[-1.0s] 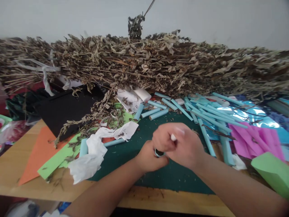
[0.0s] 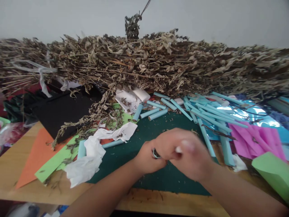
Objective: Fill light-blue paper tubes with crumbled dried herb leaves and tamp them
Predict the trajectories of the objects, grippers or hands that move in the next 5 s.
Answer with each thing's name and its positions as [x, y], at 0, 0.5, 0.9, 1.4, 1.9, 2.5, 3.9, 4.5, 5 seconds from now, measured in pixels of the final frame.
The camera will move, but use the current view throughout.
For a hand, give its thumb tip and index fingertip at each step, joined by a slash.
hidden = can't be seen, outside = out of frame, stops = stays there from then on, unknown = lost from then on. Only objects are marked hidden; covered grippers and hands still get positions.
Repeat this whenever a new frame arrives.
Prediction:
white tamping stick: [171, 151] [168, 146] [189, 147] [182, 147] [182, 147] [209, 151] [174, 149] [184, 145] [219, 147]
right hand: [180, 143]/[182, 163] [178, 129]/[183, 153] [189, 133]/[192, 158] [196, 132]/[193, 156] [179, 129]/[184, 153] unknown

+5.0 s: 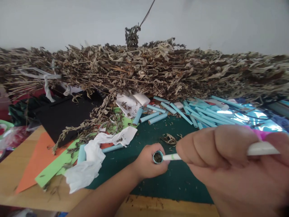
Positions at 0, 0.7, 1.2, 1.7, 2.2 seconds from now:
white tamping stick: [212, 153] [188, 153] [168, 152] [172, 152] [167, 154]
right hand: [274, 128]/[247, 165] [208, 140]/[198, 162] [188, 140]/[187, 164] [192, 135]/[192, 164] [175, 137]/[178, 163]

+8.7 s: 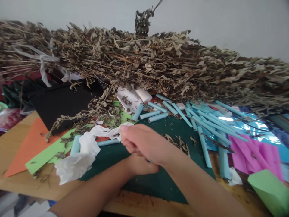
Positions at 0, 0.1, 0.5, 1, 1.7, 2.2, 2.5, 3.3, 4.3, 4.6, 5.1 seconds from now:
white tamping stick: [138, 146] [146, 151] [172, 167] [220, 196] [178, 156] [172, 160] [178, 157] [182, 165] [209, 156] [171, 153] [177, 162]
clump of crumbled dried leaves: hidden hidden [151, 160] [151, 159] [154, 162] [151, 167] [155, 158] [156, 159] [156, 160] hidden hidden
right hand: [126, 133]/[141, 150] [124, 170]/[146, 183] unknown

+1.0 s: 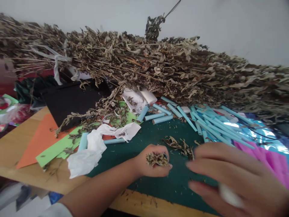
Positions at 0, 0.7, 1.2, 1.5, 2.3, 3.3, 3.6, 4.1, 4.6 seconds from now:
white tamping stick: [229, 195] [185, 157] [179, 161] [185, 158] [189, 166] [220, 156] [183, 152] [190, 160] [208, 153]
clump of crumbled dried leaves: [157, 159] [160, 162] [157, 166] [161, 158] [162, 159] [161, 160] hidden hidden hidden
left hand: [172, 171]/[167, 167] [169, 171]/[162, 164] [170, 172]/[172, 164] [169, 171]/[169, 164] [169, 169]/[165, 163] [170, 167]/[167, 164] [168, 168]/[169, 163] [168, 168]/[171, 162] [169, 168]/[165, 164]
right hand: [188, 178]/[179, 173] [173, 163]/[167, 166] [164, 168]/[156, 166] [169, 162]/[163, 165] [176, 165]/[163, 162] outside/[248, 171] [203, 132]/[194, 159] [201, 140]/[192, 163] [177, 155]/[179, 154]

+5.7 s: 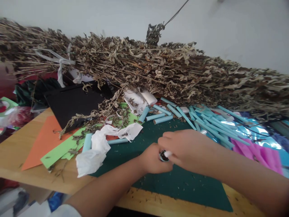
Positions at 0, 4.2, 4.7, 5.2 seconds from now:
white tamping stick: [169, 154] hidden hidden [227, 150]

